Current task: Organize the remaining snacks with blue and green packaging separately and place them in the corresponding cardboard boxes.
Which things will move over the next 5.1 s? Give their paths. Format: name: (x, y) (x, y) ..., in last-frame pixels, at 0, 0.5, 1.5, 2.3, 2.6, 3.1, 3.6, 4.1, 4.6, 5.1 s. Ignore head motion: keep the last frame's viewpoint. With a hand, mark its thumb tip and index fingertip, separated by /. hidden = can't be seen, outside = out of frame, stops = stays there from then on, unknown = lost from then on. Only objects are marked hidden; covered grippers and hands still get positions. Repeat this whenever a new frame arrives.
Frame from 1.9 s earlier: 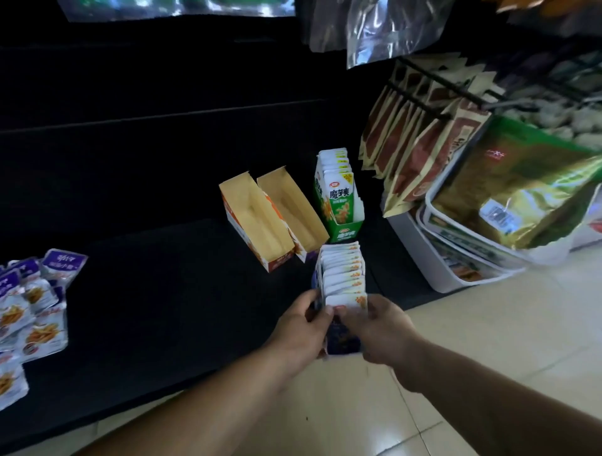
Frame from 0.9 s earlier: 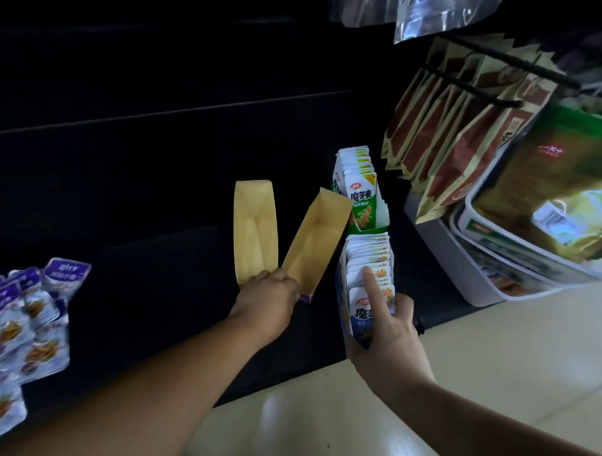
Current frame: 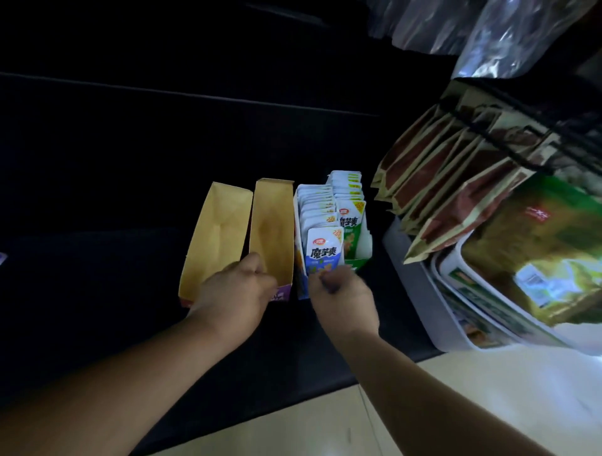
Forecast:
blue display box of snack packets: (319, 240) (315, 228) (307, 225) stops
cardboard box with purple front: (273, 237) (271, 243) (225, 359) (85, 336) (93, 320) stops
cardboard box with red front: (216, 243) (216, 243) (154, 280) (208, 250) stops
left hand: (269, 291)/(270, 296) (265, 303)/(265, 306) (180, 410)/(189, 389) (40, 404)/(43, 396) outside outside outside outside outside outside
right hand: (312, 278)/(321, 286) (298, 285)/(310, 259) (251, 377)/(251, 396) (162, 336)/(188, 312) outside/(40, 354) outside outside outside outside outside

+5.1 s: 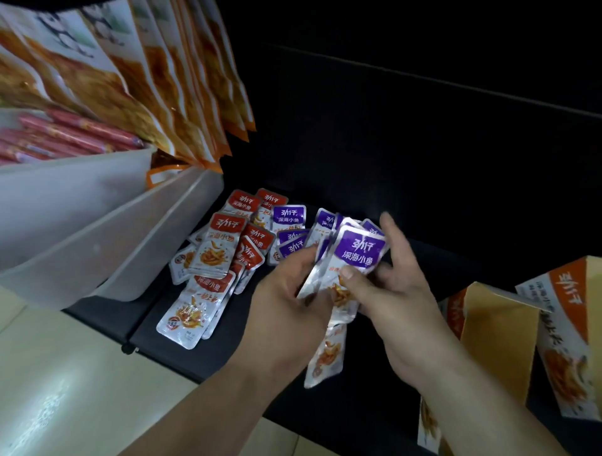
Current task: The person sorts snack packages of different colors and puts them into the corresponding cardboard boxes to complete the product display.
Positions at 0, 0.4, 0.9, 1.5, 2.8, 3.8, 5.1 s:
cardboard box with purple front: (489, 353) (489, 353) (489, 353) (489, 353) (489, 353) (472, 404) (501, 396)
bunch of purple snack packets: (346, 268) (354, 271) (403, 249) (578, 326) (586, 358) (504, 332) (508, 348)
left hand: (328, 293)/(332, 251) (340, 293)/(343, 233) (352, 285)/(325, 224) (495, 372)/(499, 345) (556, 392)/(510, 289) (450, 375)/(461, 295) (469, 363)/(486, 330)
right hand: (341, 272)/(381, 210) (346, 289)/(363, 232) (399, 265)/(440, 209) (596, 323)/outside (588, 332)/outside (483, 347)/(554, 272) (527, 332)/(552, 317)

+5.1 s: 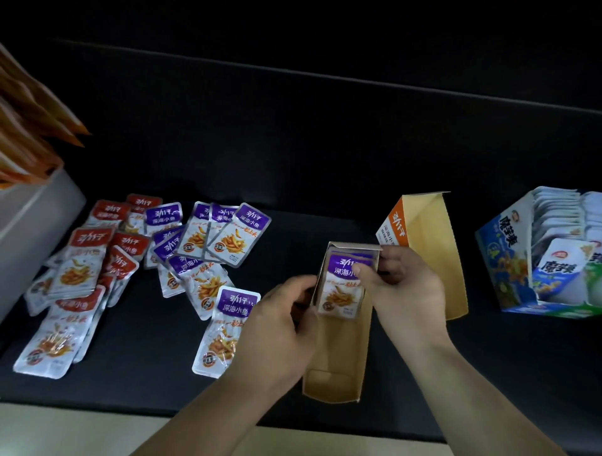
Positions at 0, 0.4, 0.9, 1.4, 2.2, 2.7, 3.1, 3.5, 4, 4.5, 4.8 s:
cardboard box with purple front: (340, 324) (342, 307) stops
bunch of purple snack packets: (344, 284) (345, 269) stops
bunch of purple snack packets: (220, 235) (220, 235) (220, 235) (208, 254) (219, 285) (221, 289) (229, 276) (216, 274) (273, 284) (367, 288) (381, 301)
left hand: (317, 305)/(325, 274) (313, 311)/(310, 284) (238, 348)/(222, 316) (173, 266)/(161, 285) (185, 301)/(175, 308) (211, 288)/(195, 265) (226, 281)/(216, 258) (212, 307)/(206, 256) (275, 321)/(234, 225) (363, 324)/(352, 287) (381, 328)/(369, 299)
right hand: (359, 267)/(375, 250) (365, 282)/(395, 264) (257, 328)/(257, 319) (203, 236)/(214, 220) (227, 298)/(241, 258) (227, 306)/(230, 259) (233, 301)/(245, 248) (200, 287)/(235, 223) (262, 297)/(270, 177) (374, 290)/(385, 218) (388, 303)/(401, 233)

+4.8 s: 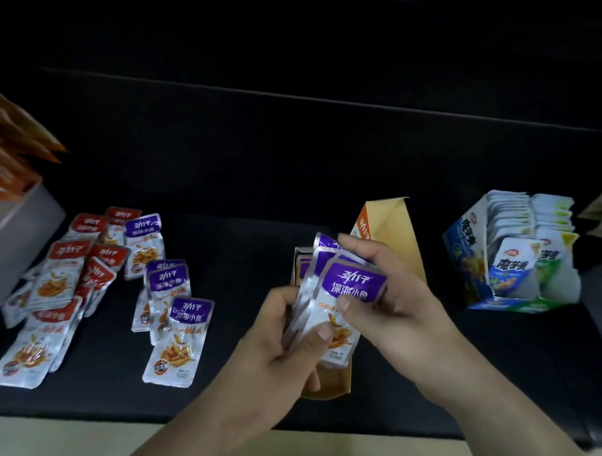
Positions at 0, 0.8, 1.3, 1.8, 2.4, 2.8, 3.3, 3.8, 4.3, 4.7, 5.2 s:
cardboard box with purple front: (327, 376) (327, 376) (321, 336) (315, 325) (313, 313) stops
bunch of purple snack packets: (334, 299) (346, 286) (315, 292) (315, 298) (316, 301) (312, 304) (308, 300) stops
bunch of purple snack packets: (167, 299) (167, 299) (167, 299) (167, 299) (167, 299) (167, 299) (183, 302) (178, 297) (204, 301) (203, 322) (197, 315)
left hand: (330, 323)/(320, 298) (341, 322)/(327, 289) (308, 326)/(297, 273) (302, 322)/(287, 260) (303, 295)/(297, 254) (264, 319)/(256, 284) (181, 333)/(172, 286) (133, 290)/(141, 265) (179, 308)/(182, 270) (162, 309)/(157, 279) (137, 305)/(135, 278)
right hand: (337, 300)/(345, 236) (339, 314)/(348, 242) (307, 307)/(317, 252) (321, 313)/(338, 250) (319, 313)/(330, 267) (308, 318)/(326, 269) (163, 364)/(166, 314) (181, 330)/(175, 279) (176, 349)/(187, 323) (180, 378)/(205, 342) (202, 354)/(203, 320)

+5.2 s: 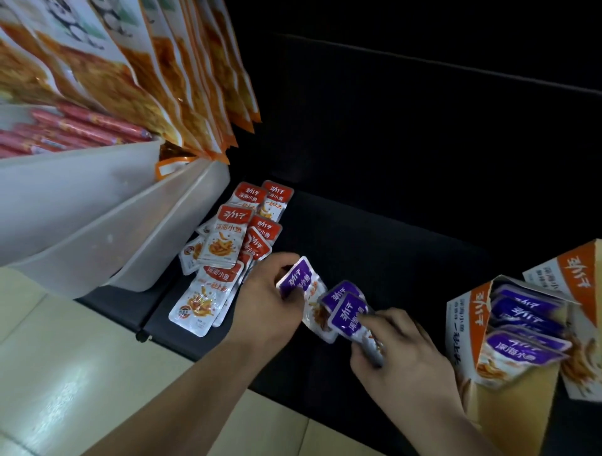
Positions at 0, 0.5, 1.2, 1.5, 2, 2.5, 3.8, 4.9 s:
cardboard box with purple front: (508, 367) (508, 367) (508, 367) (508, 367) (508, 367) (508, 367) (512, 377) (560, 402)
bunch of purple snack packets: (334, 310) (359, 300) (363, 313) (372, 327) (380, 336) (542, 375) (551, 390) outside
left hand: (299, 289)/(304, 262) (366, 324)/(369, 284) (356, 327)/(359, 296) (359, 330)/(366, 307) (376, 361)/(380, 311) (496, 378)/(493, 280) (489, 386)/(469, 316) (540, 410)/(531, 348)
right hand: (350, 359)/(358, 324) (376, 332)/(366, 309) (366, 319)/(391, 264) (369, 326)/(400, 253) (372, 318)/(381, 274) (474, 328)/(497, 273) (504, 403)/(556, 335) outside

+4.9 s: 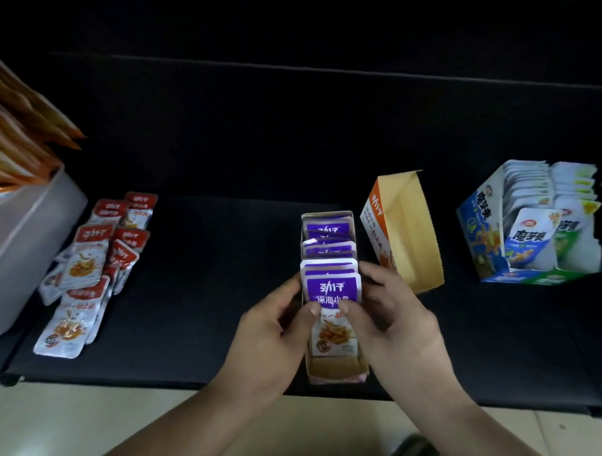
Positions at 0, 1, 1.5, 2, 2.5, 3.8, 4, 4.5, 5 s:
cardboard box with purple front: (332, 299) (508, 306) (496, 289) (470, 244) (475, 229) hidden hidden hidden hidden
cardboard box with red front: (403, 232) (403, 232) (399, 233) (399, 234) (401, 233) (287, 232) stops
bunch of purple snack packets: (332, 303) (506, 304) (496, 297) (473, 249) (475, 240) hidden hidden hidden hidden
bunch of red snack packets: (92, 271) (92, 271) (92, 271) (92, 271) (92, 271) (92, 271) (87, 255) (128, 250) (167, 270)
left hand: (316, 309)/(314, 269) (499, 329)/(499, 268) (435, 298)/(432, 276) (425, 290)/(414, 268) (419, 287)/(413, 268) (189, 284)/(189, 259) (86, 297)/(86, 265) (118, 289)/(119, 263) (118, 269)/(119, 254)
right hand: (343, 315)/(358, 267) (497, 333)/(521, 297) (468, 339)/(499, 328) (451, 302)/(469, 287) (433, 294)/(437, 270) (177, 274)/(181, 274) (124, 273)/(131, 258) (130, 264)/(111, 235) (161, 296)/(170, 247)

